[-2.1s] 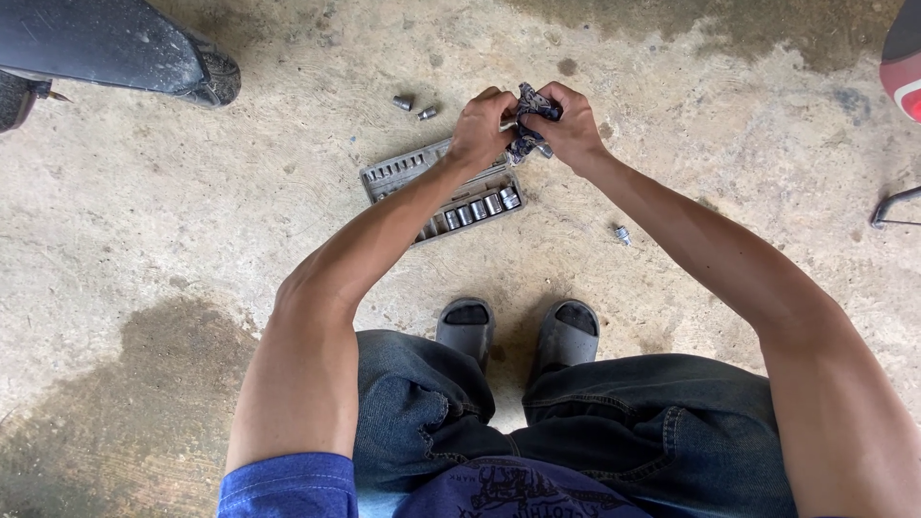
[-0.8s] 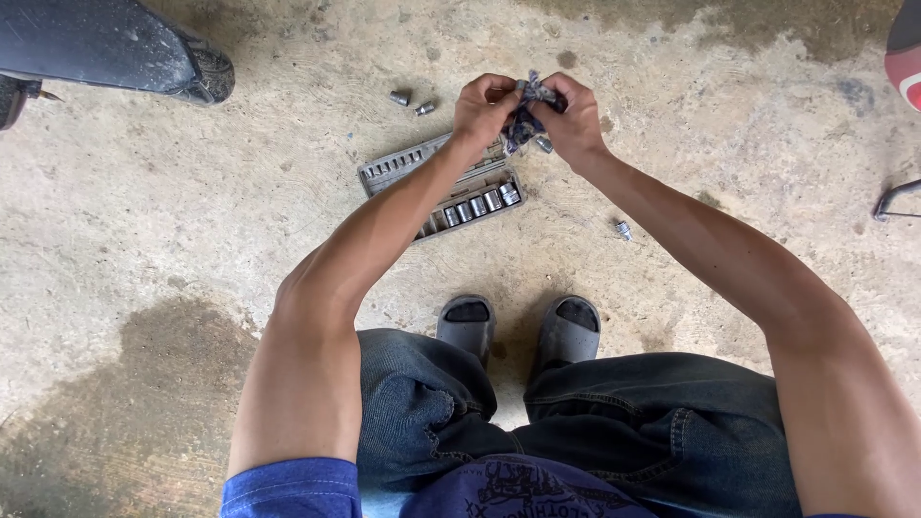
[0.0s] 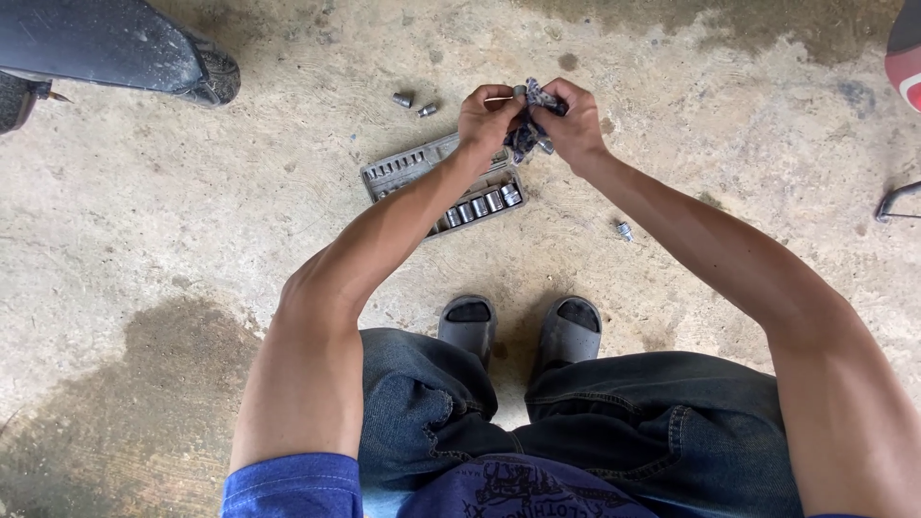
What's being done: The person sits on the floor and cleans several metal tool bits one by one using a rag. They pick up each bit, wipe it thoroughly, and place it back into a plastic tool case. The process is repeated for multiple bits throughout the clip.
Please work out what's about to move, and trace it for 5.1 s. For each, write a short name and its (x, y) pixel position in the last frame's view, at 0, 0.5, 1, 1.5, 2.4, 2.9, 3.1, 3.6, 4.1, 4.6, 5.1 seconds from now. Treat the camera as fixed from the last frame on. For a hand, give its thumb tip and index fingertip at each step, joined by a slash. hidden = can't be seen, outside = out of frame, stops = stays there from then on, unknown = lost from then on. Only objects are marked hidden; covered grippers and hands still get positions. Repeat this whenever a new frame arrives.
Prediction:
left hand: (525, 99)/(514, 92) (525, 100)/(517, 91) (528, 99)/(517, 100) (526, 119)/(527, 107) (527, 116)/(526, 100) (523, 113)/(524, 97) (521, 108)/(520, 98) (519, 115)/(523, 98) (524, 113)/(527, 95) (513, 106)/(514, 109) (521, 104)/(515, 97)
right hand: (532, 109)/(534, 105) (530, 113)/(534, 111) (527, 127)/(532, 122) (534, 108)/(539, 97) (534, 115)/(535, 104) (538, 115)/(535, 106) (529, 119)/(531, 113) (532, 107)/(534, 105) (534, 104)/(538, 104) (519, 114)/(525, 107) (540, 112)/(534, 104)

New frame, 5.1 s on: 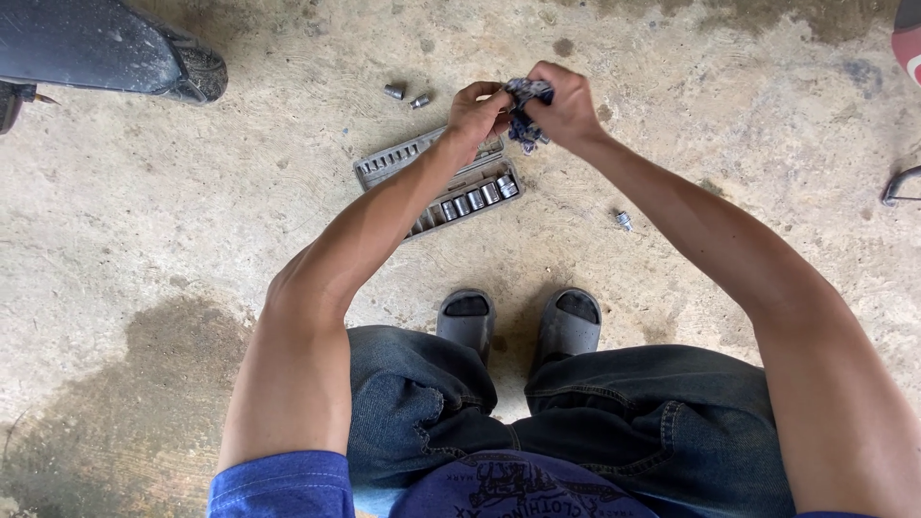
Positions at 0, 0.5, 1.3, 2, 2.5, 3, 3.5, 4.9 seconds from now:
dark blue patterned rag: (525, 114) (536, 120) (514, 124) (533, 109) (526, 108) (525, 123) (528, 138) (527, 114)
left hand: (514, 96)/(508, 88) (525, 133)/(525, 117) (511, 99)/(509, 89) (531, 108)/(522, 99) (518, 106)/(515, 96) (519, 129)/(516, 107) (501, 127)/(513, 116) (520, 117)/(513, 105)
right hand: (534, 104)/(527, 96) (526, 116)/(528, 104) (517, 120)/(514, 115) (532, 92)/(536, 88) (528, 93)/(531, 89) (525, 106)/(517, 101) (518, 136)/(521, 123) (529, 101)/(530, 98)

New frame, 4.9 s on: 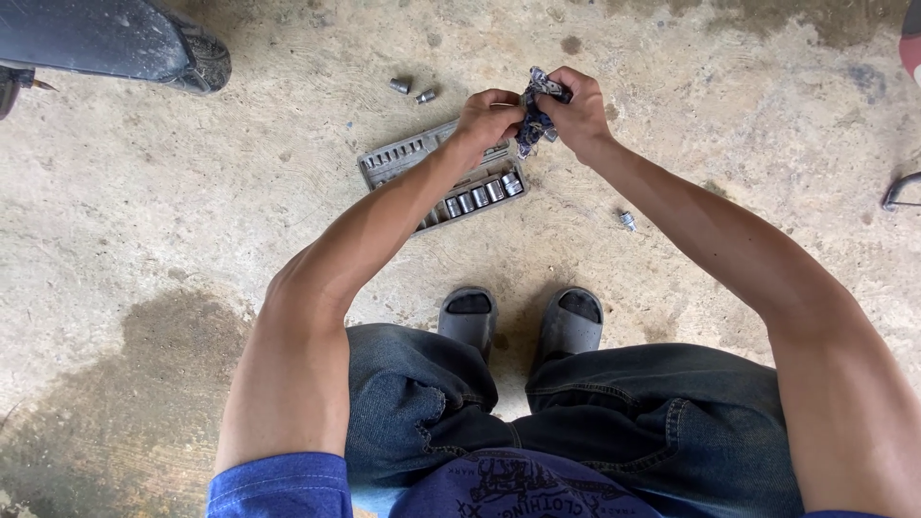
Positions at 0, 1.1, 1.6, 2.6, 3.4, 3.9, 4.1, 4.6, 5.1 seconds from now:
dark blue patterned rag: (535, 111) (531, 112) (538, 113) (532, 113) (537, 108) (534, 116) (535, 119) (543, 110) (553, 102)
left hand: (529, 114)/(522, 101) (518, 105)/(521, 91) (523, 113)/(527, 100) (526, 102)/(525, 87) (532, 98)/(530, 80) (527, 98)/(522, 94) (525, 109)/(514, 90) (534, 122)/(532, 109) (536, 102)/(533, 80)
right hand: (538, 98)/(539, 94) (530, 95)/(534, 100) (529, 101)/(537, 97) (528, 99)/(538, 99) (541, 86)/(543, 91) (532, 107)/(535, 101) (543, 114)/(536, 108) (538, 102)/(544, 98) (566, 94)/(575, 91)

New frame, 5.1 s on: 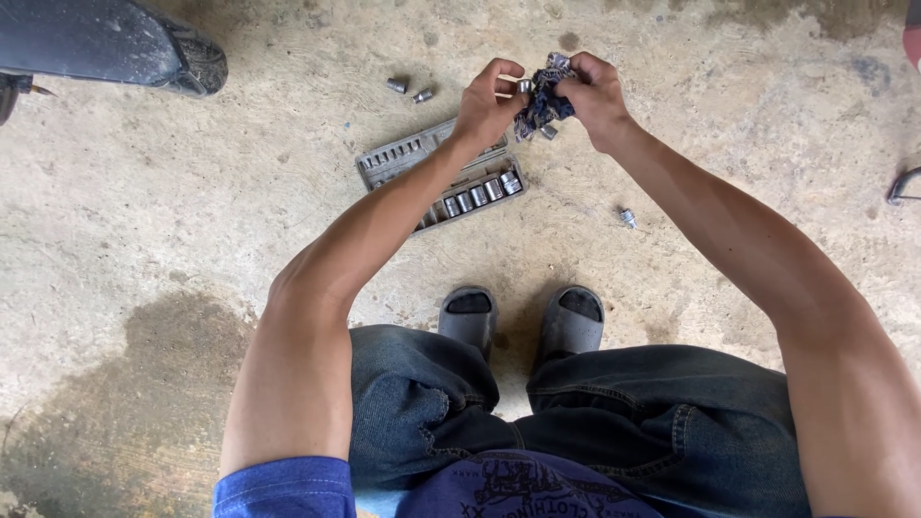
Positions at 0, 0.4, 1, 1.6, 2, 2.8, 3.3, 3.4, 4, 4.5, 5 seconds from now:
dark blue patterned rag: (544, 98) (525, 121) (530, 115) (550, 142) (564, 171) (581, 162) stops
metal socket bit: (524, 88) (496, 86) (509, 96) (490, 93) (441, 134) (436, 205) stops
left hand: (527, 98)/(523, 76) (496, 88)/(494, 73) (518, 116)/(519, 82) (495, 114)/(493, 85) (452, 144)/(447, 129) (442, 219)/(433, 195) (437, 210)/(435, 196) (438, 210)/(434, 195) (491, 184)/(495, 176) (510, 108)/(511, 94) (409, 109)/(412, 98)
right hand: (557, 89)/(566, 86) (524, 119)/(523, 106) (529, 105)/(527, 98) (550, 134)/(542, 119) (561, 172)/(553, 152) (452, 222)/(440, 200) (449, 220)/(441, 202) (450, 220)/(442, 203) (532, 186)/(527, 179) (557, 142)/(554, 137) (449, 127)/(441, 106)

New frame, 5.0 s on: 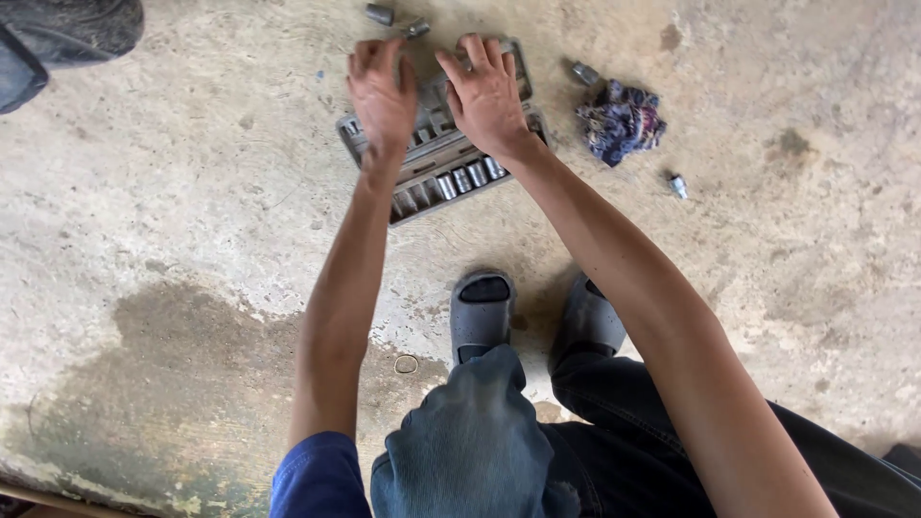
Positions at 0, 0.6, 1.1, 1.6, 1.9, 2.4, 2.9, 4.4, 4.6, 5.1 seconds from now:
dark blue patterned rag: (620, 122) (620, 122) (620, 122) (620, 122) (620, 122) (620, 122) (620, 122) outside outside outside
dull gray metal socket bit: (380, 14) (380, 15) (383, 25) (388, 33) (387, 36) (401, 33) (562, 21) outside outside outside
small shiny socket bit: (416, 30) (423, 39) (425, 44) (424, 44) (422, 53) stops
left hand: (398, 52)/(401, 37) (399, 58)/(374, 21) (388, 62)/(371, 25) (388, 73)/(376, 35) (384, 55)/(369, 24) (396, 51)/(389, 28) (557, 36)/(563, 22) outside outside outside
right hand: (452, 82)/(441, 55) (436, 77)/(422, 39) (443, 86)/(432, 53) (442, 88)/(431, 51) (447, 89)/(432, 55) (462, 80)/(446, 61) (568, 59)/(579, 44) (675, 12)/outside outside outside

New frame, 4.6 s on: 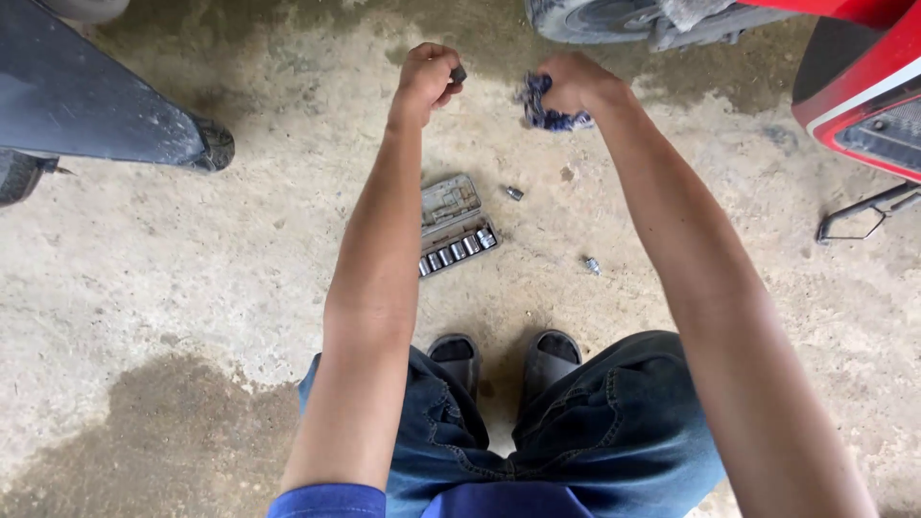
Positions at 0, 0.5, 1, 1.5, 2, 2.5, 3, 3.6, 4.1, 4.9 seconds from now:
dark blue patterned rag: (544, 104) (506, 109) (484, 88) (491, 95) (490, 107) (488, 97) (507, 94) (494, 105) (489, 100) (484, 84)
dull gray metal socket bit: (456, 73) (446, 78) (466, 99) hidden hidden hidden hidden hidden hidden hidden
left hand: (452, 58)/(458, 58) (445, 74)/(445, 70) (463, 99)/(468, 82) (477, 94)/(482, 81) (472, 107)/(472, 96) (467, 84)/(468, 84) (455, 104)/(446, 96) (479, 101)/(477, 84) (472, 91)/(475, 90) (468, 78)/(472, 65)
right hand: (555, 103)/(535, 70) (509, 109)/(504, 85) (474, 89)/(478, 79) (482, 87)/(486, 81) (476, 98)/(479, 94) (475, 89)/(482, 75) (493, 90)/(513, 65) (484, 91)/(489, 86) (478, 85)/(484, 83) (471, 82)/(471, 68)

